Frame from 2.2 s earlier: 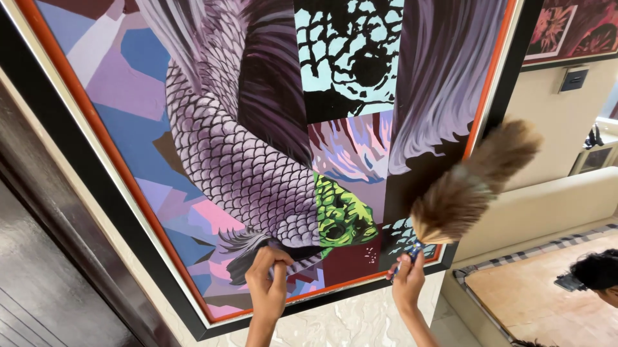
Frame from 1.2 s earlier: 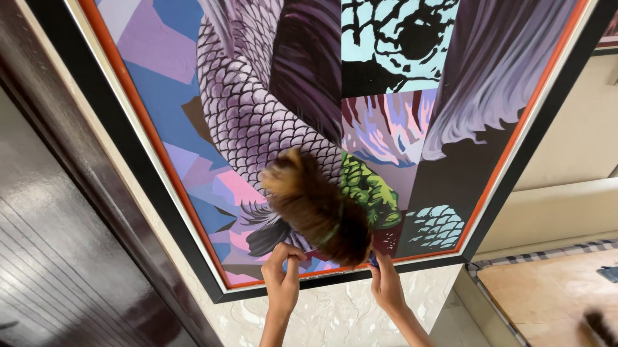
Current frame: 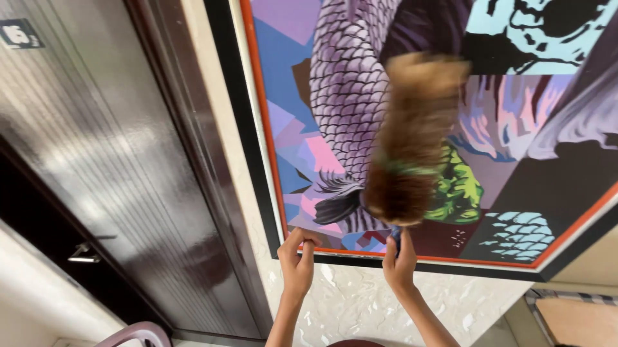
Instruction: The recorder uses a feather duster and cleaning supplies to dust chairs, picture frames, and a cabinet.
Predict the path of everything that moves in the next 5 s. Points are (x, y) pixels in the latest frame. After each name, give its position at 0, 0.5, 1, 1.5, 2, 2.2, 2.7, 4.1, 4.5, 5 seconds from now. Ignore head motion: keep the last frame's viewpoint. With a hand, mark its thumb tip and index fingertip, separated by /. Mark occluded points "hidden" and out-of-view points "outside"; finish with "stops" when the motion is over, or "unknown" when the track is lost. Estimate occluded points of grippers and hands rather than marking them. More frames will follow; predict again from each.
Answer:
brown feather duster with blue handle: (409, 159) (397, 113) (275, 178) (271, 230) (287, 233) (300, 253) (310, 265) (360, 259) (421, 177) (417, 234)
left hand: (309, 240)/(316, 242) (286, 241)/(295, 243) (283, 239)/(290, 241) (269, 241)/(276, 242) (277, 257)/(284, 258) (284, 264)/(291, 265) (293, 275)/(301, 275) (322, 268)/(329, 271) (339, 268)/(346, 271) (359, 264)/(365, 266)
right hand: (390, 238)/(397, 223) (373, 211)/(380, 196) (340, 229)/(342, 213) (341, 258)/(339, 242) (362, 263)/(361, 248) (370, 269)/(367, 256) (377, 276)/(373, 263) (435, 271)/(433, 258) (485, 241)/(489, 228) (506, 261)/(507, 249)

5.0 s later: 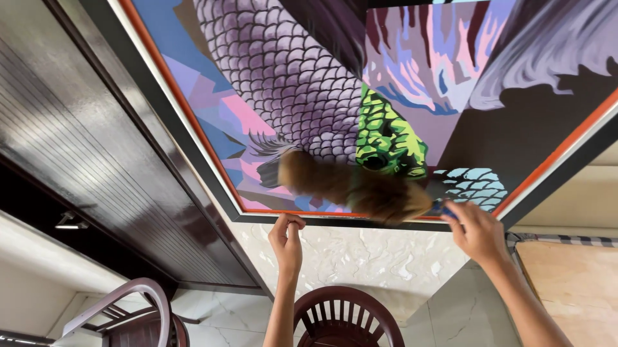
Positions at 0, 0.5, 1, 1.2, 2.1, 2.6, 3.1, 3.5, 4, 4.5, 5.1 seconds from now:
brown feather duster with blue handle: (362, 190) (377, 229) (435, 180) (403, 233) (433, 213) (392, 243) (425, 255) (489, 237) (506, 168) (430, 173) (403, 145)
left hand: (295, 223)/(301, 225) (301, 220)/(308, 222) (313, 221)/(320, 224) (316, 220)/(323, 224) (321, 224)/(328, 229) (322, 221)/(329, 226) (316, 216)/(322, 221) (325, 217)/(330, 223) (318, 214)/(324, 219) (318, 229)/(324, 234) (309, 227)/(315, 232)
right hand: (444, 215)/(447, 202) (448, 239)/(448, 223) (490, 228)/(494, 218) (487, 246)/(482, 232) (496, 248)/(497, 237) (442, 272)/(443, 262) (432, 295)/(438, 291) (440, 269)/(447, 267) (456, 229)/(464, 225) (428, 232)/(436, 225) (420, 211)/(425, 208)

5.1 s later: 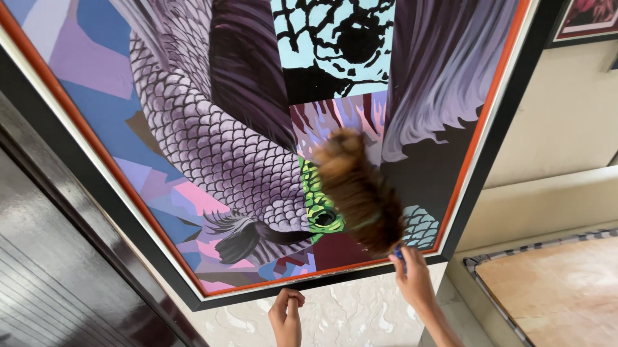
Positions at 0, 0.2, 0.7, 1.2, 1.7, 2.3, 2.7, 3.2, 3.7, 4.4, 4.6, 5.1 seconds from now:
brown feather duster with blue handle: (363, 198) (483, 166) (306, 297) (270, 301) (228, 308) (215, 302) (222, 298) (271, 310) (322, 294) (463, 289) (459, 307) outside
left hand: (293, 297)/(300, 301) (288, 301)/(294, 304) (275, 311)/(283, 313) outside outside outside (209, 332)/(219, 333) (218, 326)/(227, 327) (243, 322)/(251, 323) (304, 311)/(312, 314) (308, 316)/(316, 319) (248, 335)/(256, 335)
right hand: (394, 256)/(397, 251) (414, 239)/(420, 229) (374, 295)/(371, 283) (338, 314)/(335, 303) (300, 323)/(296, 311) (291, 312)/(287, 297) (300, 303)/(295, 288) (341, 310)/(335, 294) (391, 299)/(385, 286) (528, 327)/(529, 317) outside/(510, 343) outside/(332, 343)

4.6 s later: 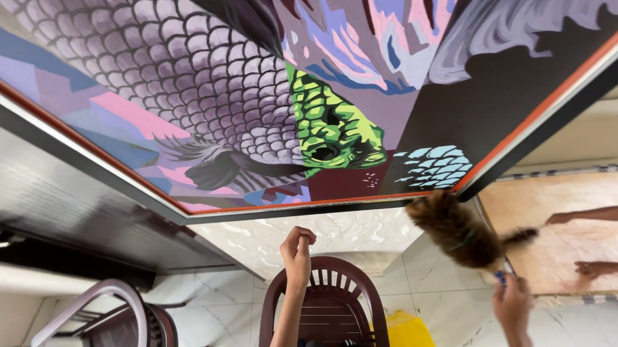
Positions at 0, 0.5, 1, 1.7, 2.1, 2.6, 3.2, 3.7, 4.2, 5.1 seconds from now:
brown feather duster with blue handle: (461, 234) (270, 261) (255, 270) (330, 297) (331, 282) outside outside (342, 333) (382, 298) (275, 317)
left hand: (305, 237)/(313, 240) (242, 251)/(250, 252) (219, 298)/(227, 296) (277, 317)/(278, 320) (296, 313)/(285, 300) outside outside outside outside outside
right hand: (495, 278)/(501, 272) (330, 259)/(327, 251) (303, 280)/(302, 274) (363, 311)/(367, 307) (360, 310)/(364, 305) outside outside outside (370, 338)/(373, 338) (307, 333)/(310, 330)

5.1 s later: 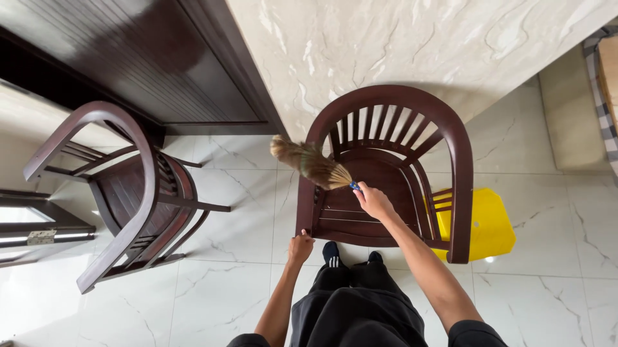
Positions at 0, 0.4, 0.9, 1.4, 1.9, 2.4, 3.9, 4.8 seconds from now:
brown feather duster with blue handle: (314, 165) (303, 203) (334, 151) (300, 214) (301, 215) (448, 148) (454, 285) (429, 243)
left hand: (310, 233)/(314, 238) (294, 234)/(297, 234) (289, 231)/(288, 221) (286, 232)/(284, 222) (306, 235)/(297, 225) (312, 226)/(300, 207) (301, 202)/(279, 183) (303, 202)/(281, 183)
right hand: (358, 185)/(362, 184) (348, 215)/(351, 213) (354, 199)/(358, 197) (346, 217)/(349, 214) (348, 211)/(351, 208) (421, 191)/(425, 194) (409, 285)/(404, 290) (442, 265)/(442, 255)

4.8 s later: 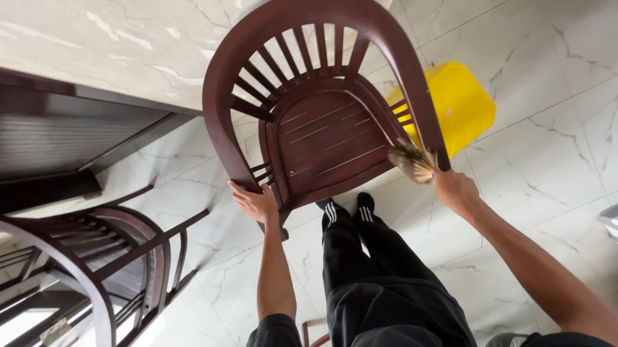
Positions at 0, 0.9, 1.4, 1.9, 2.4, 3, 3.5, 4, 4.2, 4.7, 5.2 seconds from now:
brown feather duster with blue handle: (414, 162) (395, 122) (343, 139) (334, 78) (333, 87) (276, 131) (264, 184) (267, 186) (281, 197) (302, 180) (318, 176)
left hand: (263, 187)/(227, 183) (259, 185)/(225, 181) (255, 188)/(221, 185) (253, 193)/(216, 190) (251, 193)/(216, 191) (249, 188)/(213, 186) (240, 189)/(210, 185) (238, 191)/(212, 186) (238, 190)/(211, 184) (238, 188)/(212, 182) (243, 189)/(217, 184)
right hand: (436, 180)/(433, 168) (401, 174)/(408, 158) (370, 159)/(367, 151) (393, 106)/(385, 92) (390, 107)/(385, 93) (308, 183)/(312, 176) (288, 219)/(292, 216) (285, 239)/(288, 233) (296, 236)/(301, 231) (334, 211)/(339, 205) (346, 213)/(350, 212)

